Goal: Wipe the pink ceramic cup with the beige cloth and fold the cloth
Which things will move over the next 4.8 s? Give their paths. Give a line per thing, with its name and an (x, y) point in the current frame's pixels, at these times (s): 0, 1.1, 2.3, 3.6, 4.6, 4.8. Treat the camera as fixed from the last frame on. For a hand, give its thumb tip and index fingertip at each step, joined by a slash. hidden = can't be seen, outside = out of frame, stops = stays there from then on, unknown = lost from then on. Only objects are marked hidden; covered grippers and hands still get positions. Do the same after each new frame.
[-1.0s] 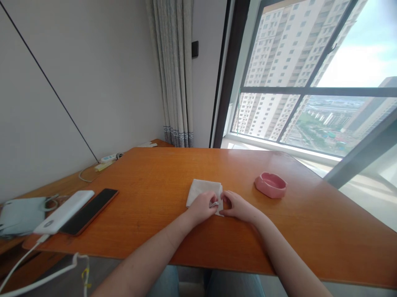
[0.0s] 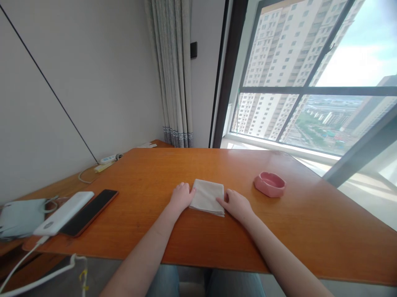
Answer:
beige cloth: (207, 197) (212, 191) (222, 202) (297, 221) stops
left hand: (195, 189)/(189, 191) (202, 184)/(202, 173) (205, 183)/(206, 189) (206, 196)/(209, 198) (204, 200)/(209, 196) (204, 199)/(209, 197)
right hand: (218, 198)/(227, 202) (218, 193)/(208, 191) (229, 191)/(224, 190) (215, 196)/(208, 184) (202, 193)/(197, 192) (202, 193)/(196, 191)

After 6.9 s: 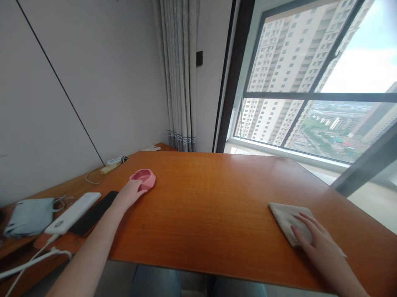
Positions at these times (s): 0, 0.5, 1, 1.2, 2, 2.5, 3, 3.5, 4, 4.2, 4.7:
beige cloth: (292, 221) (301, 227) (284, 221) (220, 216) (130, 212) (125, 213) stops
pink ceramic cup: (143, 179) (144, 180) (142, 182) (142, 182) (142, 182) (142, 182) (142, 182) (142, 182) (142, 182) (142, 178) (162, 173)
left hand: (147, 190)/(145, 188) (145, 191)/(145, 184) (205, 218)/(207, 217) (203, 210)/(214, 210) (121, 206)/(115, 196) (212, 198)/(213, 196) (213, 201)/(211, 204) (213, 202)/(211, 205) (185, 180)/(187, 179) (154, 175)/(153, 174) (167, 181)/(166, 180)
right hand: (294, 227)/(294, 218) (318, 224)/(321, 227) (282, 208)/(280, 207) (229, 199)/(224, 194) (207, 202)/(205, 194) (217, 195)/(213, 191) (214, 201)/(212, 201) (214, 201)/(212, 201) (215, 201)/(209, 197) (214, 202)/(208, 199) (215, 199)/(210, 196)

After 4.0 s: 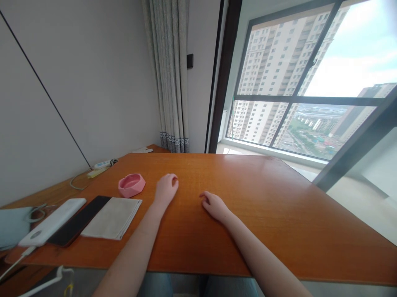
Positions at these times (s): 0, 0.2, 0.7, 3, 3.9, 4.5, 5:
beige cloth: (113, 218) (113, 218) (113, 218) (127, 214) (207, 186) (237, 169) (201, 198)
pink ceramic cup: (131, 185) (131, 181) (152, 175) (202, 203) (201, 211) (202, 202) (198, 204)
left hand: (176, 181)/(177, 180) (144, 177)/(143, 177) (157, 183)/(156, 183) (119, 203)/(117, 203) (196, 173)/(193, 166) (196, 191)/(196, 186) (194, 193)/(200, 190)
right hand: (205, 202)/(200, 198) (205, 202)/(199, 200) (205, 199)/(201, 196) (207, 188)/(203, 190) (229, 173)/(211, 176) (234, 179)/(232, 167) (198, 213)/(199, 207)

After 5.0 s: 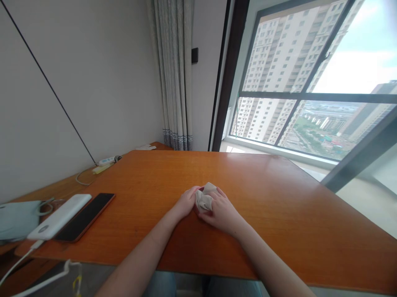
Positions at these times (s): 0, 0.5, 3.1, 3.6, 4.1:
pink ceramic cup: (202, 203) (204, 198) (204, 185) (208, 185) (200, 187)
left hand: (198, 191)/(204, 188) (198, 186)/(202, 184) (198, 184)/(201, 188) (199, 186)/(205, 189) (194, 184)/(195, 184)
right hand: (202, 212)/(203, 206) (204, 208)/(204, 202) (197, 197)/(199, 197) (202, 197)/(204, 201) (201, 201)/(201, 202)

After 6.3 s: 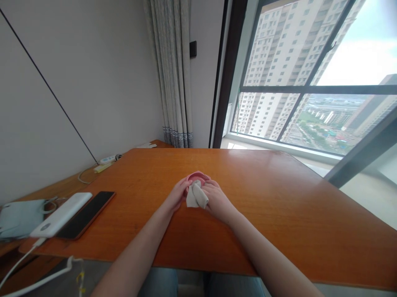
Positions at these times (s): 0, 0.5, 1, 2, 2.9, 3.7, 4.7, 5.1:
beige cloth: (197, 196) (214, 188) (207, 183) (210, 182) (211, 177) (206, 178) (204, 179) (212, 181)
pink ceramic cup: hidden hidden (197, 190) (205, 200) (204, 189) (198, 187) (196, 187) (210, 200)
right hand: (198, 200)/(195, 199) (215, 187)/(211, 181) (209, 191)/(206, 175) (214, 182)/(207, 177) (215, 181)/(212, 172) (208, 186)/(206, 173) (208, 189)/(203, 178) (219, 180)/(213, 176)

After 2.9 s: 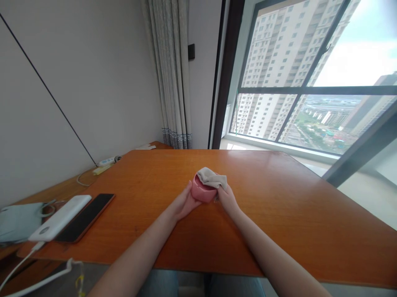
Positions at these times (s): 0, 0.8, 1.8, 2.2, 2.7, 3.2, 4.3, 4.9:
beige cloth: (211, 178) (206, 179) (204, 180) (212, 182) (209, 179) (205, 180) (207, 179) (222, 176)
pink ceramic cup: (203, 190) (198, 188) (196, 188) (210, 201) (204, 192) (197, 190) (202, 192) (202, 185)
left hand: (193, 180)/(204, 178) (192, 181)/(195, 174) (194, 183)/(195, 176) (197, 185)/(210, 188) (195, 183)/(201, 178) (195, 185)/(195, 175) (196, 185)/(200, 177) (194, 184)/(199, 178)
right hand: (215, 182)/(211, 173) (208, 187)/(206, 174) (208, 189)/(203, 179) (219, 181)/(212, 177) (215, 185)/(210, 172) (210, 191)/(204, 181) (212, 188)/(207, 176) (224, 176)/(220, 172)

